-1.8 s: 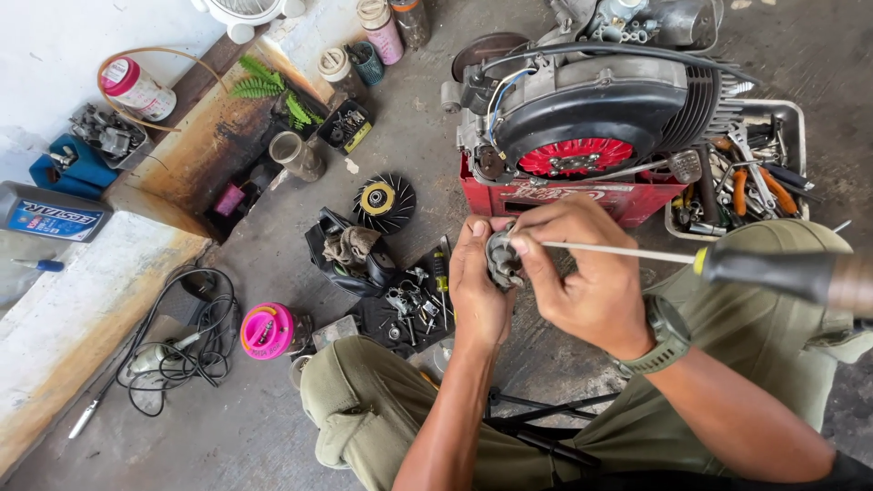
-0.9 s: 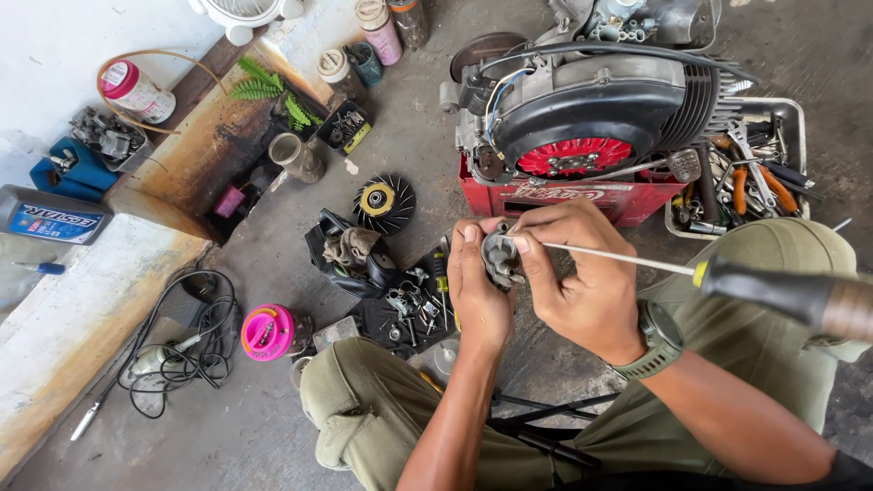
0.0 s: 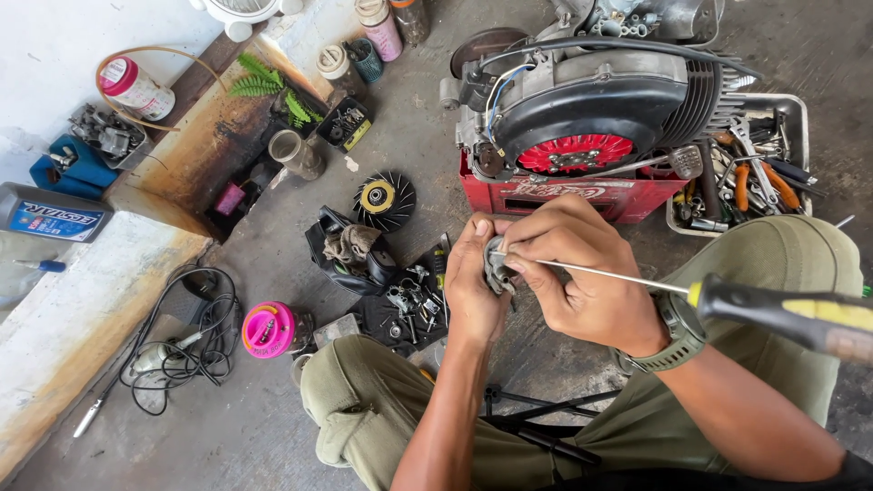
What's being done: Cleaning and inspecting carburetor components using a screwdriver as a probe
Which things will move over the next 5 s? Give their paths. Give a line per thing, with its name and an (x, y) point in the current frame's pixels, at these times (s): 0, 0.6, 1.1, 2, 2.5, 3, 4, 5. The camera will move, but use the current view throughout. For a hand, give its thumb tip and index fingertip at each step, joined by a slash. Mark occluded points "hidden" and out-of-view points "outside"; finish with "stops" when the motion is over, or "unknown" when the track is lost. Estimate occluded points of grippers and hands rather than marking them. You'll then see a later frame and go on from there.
small grey metal carburetor cover: (498, 267) (502, 266) (505, 265) (507, 267) (500, 270) (508, 287) (475, 286) (484, 268)
long screwdriver with black and yellow handle: (693, 293) (702, 245) (698, 234) (704, 234) (772, 184) (746, 173) (716, 210) (712, 313)
left hand: (480, 223)/(506, 232) (486, 224)/(510, 233) (485, 225)/(514, 233) (487, 226)/(516, 235) (474, 237)/(500, 240) (487, 255)/(509, 256) (435, 271)/(484, 261) (452, 256)/(490, 246)
right hand: (510, 248)/(516, 257) (520, 235)/(526, 249) (518, 237)/(524, 250) (526, 238)/(529, 256) (607, 208)/(609, 212) (590, 209)/(592, 199) (587, 232)/(600, 214) (527, 275)/(538, 271)

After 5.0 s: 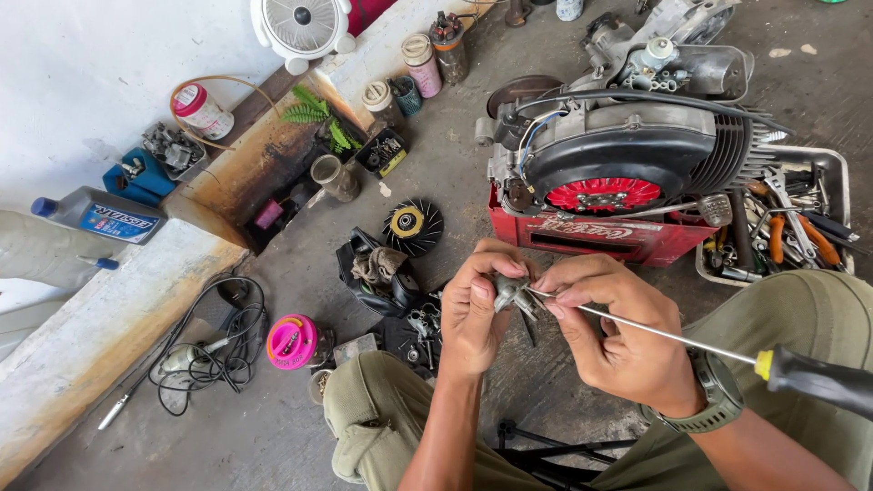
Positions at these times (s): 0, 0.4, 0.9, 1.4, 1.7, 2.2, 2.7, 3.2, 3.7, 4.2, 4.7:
small grey metal carburetor cover: (513, 296) (512, 291) (511, 289) (506, 287) (507, 286) (508, 284) (515, 295) (519, 300) (526, 309) (529, 312) (530, 319)
long screwdriver with black and yellow handle: (730, 355) (730, 366) (724, 372) (728, 367) (725, 364) (725, 355) (717, 318) (716, 316) (719, 289) (723, 293) (726, 301)
left hand: (484, 283)/(520, 276) (482, 279)/(516, 272) (482, 272)/(517, 270) (471, 264)/(512, 269) (474, 267)/(516, 267) (472, 262)/(520, 269) (483, 258)/(522, 273) (495, 257)/(531, 280) (515, 260)/(548, 296) (521, 264)/(545, 301) (532, 270)/(539, 312)

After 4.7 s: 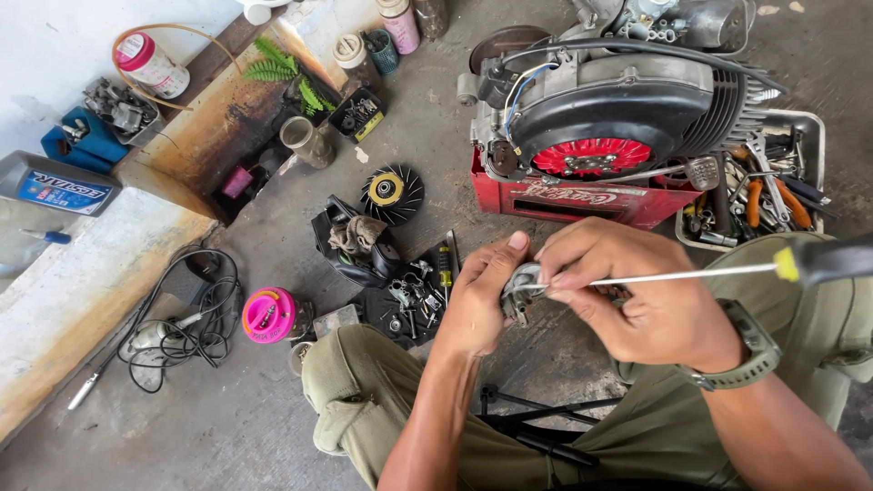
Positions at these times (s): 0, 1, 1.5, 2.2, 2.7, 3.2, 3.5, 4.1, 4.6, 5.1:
long screwdriver with black and yellow handle: (743, 270) (732, 287) (735, 271) (735, 280) (732, 288) (720, 295) (719, 289) (713, 317) (720, 306) (721, 317)
left hand: (524, 238)/(531, 283) (522, 235)/(520, 283) (520, 234)/(527, 279) (523, 237)/(532, 274) (523, 236)/(524, 277) (514, 230)/(513, 266) (514, 230)/(516, 264) (504, 226)/(495, 269) (501, 227)/(511, 261) (503, 227)/(502, 269)
right hand: (557, 288)/(567, 290) (546, 290)/(560, 291) (547, 283)/(559, 279) (549, 284)/(560, 285) (545, 285)/(556, 284) (551, 284)/(556, 282) (549, 277)/(546, 276) (544, 284)/(541, 283) (552, 289)/(551, 286) (551, 290)/(549, 288)

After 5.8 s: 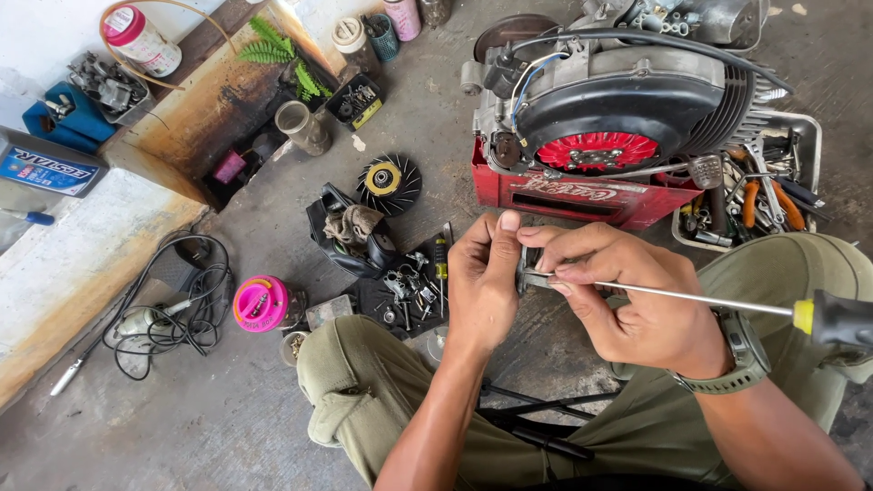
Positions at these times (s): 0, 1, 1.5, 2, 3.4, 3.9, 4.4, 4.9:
long screwdriver with black and yellow handle: (747, 306) (735, 329) (741, 301) (745, 298) (747, 299) (757, 260) (746, 349) (738, 336)
right hand: (567, 284)/(566, 278) (560, 277)/(558, 275) (562, 275)/(564, 271) (564, 275)/(566, 271) (568, 272)/(565, 271) (580, 280)/(580, 271) (564, 301)/(566, 300) (552, 303)/(552, 310)

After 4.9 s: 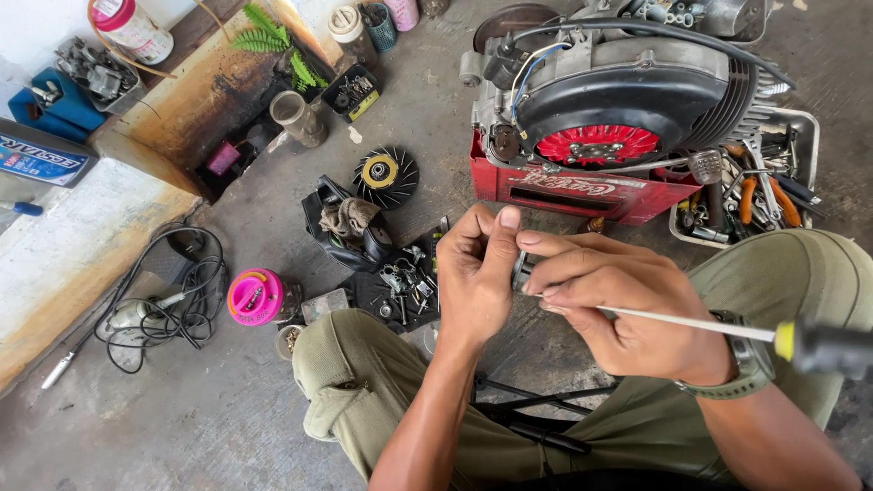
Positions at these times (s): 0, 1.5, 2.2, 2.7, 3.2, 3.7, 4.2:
small grey metal carburetor cover: (522, 271) (532, 277) (528, 276) (500, 260) (492, 260) (487, 261) (488, 268)
long screwdriver with black and yellow handle: (743, 331) (769, 311) (758, 297) (749, 304) (735, 322) (723, 363) (723, 378)
left hand: (509, 213)/(494, 258) (518, 229)/(501, 265) (505, 223)/(518, 254) (456, 246)/(506, 226) (452, 248)/(498, 232) (444, 252)/(491, 232) (448, 266)/(489, 243)
right hand: (553, 298)/(552, 304) (588, 284)/(601, 283) (588, 286)/(595, 275) (574, 277)/(590, 269) (554, 276)/(574, 271) (555, 282)/(576, 285) (554, 290)/(576, 297)

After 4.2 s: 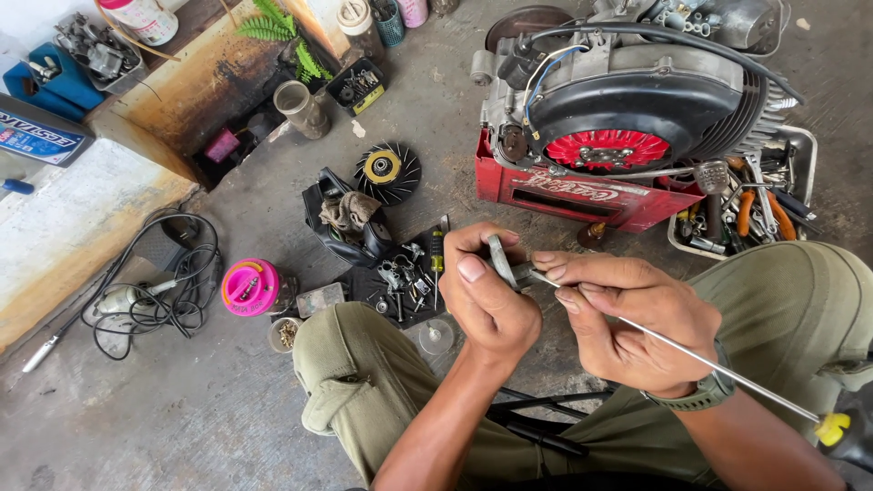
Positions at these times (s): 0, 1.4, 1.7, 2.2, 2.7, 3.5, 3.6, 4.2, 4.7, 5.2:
small grey metal carburetor cover: (507, 265) (506, 262) (506, 261) (515, 267) (518, 269) (521, 296) (518, 300) (515, 288) (513, 277) (513, 271)
long screwdriver with black and yellow handle: (747, 383) (746, 373) (750, 372) (764, 352) (772, 339) (754, 295) (754, 304) (784, 286) (797, 323) (795, 321)
left hand: (468, 260)/(508, 239) (466, 254)/(506, 231) (466, 254)/(506, 232) (472, 256)/(513, 240) (475, 258)/(519, 240) (484, 302)/(523, 270) (480, 304)/(519, 272) (478, 289)/(516, 260) (476, 274)/(515, 249) (473, 267)/(511, 243)
right hand: (575, 289)/(598, 297) (569, 281)/(587, 284) (570, 285)/(585, 284) (575, 283)/(599, 281) (577, 285)/(601, 283) (604, 296)/(629, 289) (599, 303)/(619, 296) (599, 291)/(615, 277) (574, 291)/(598, 290) (574, 291)/(601, 290)

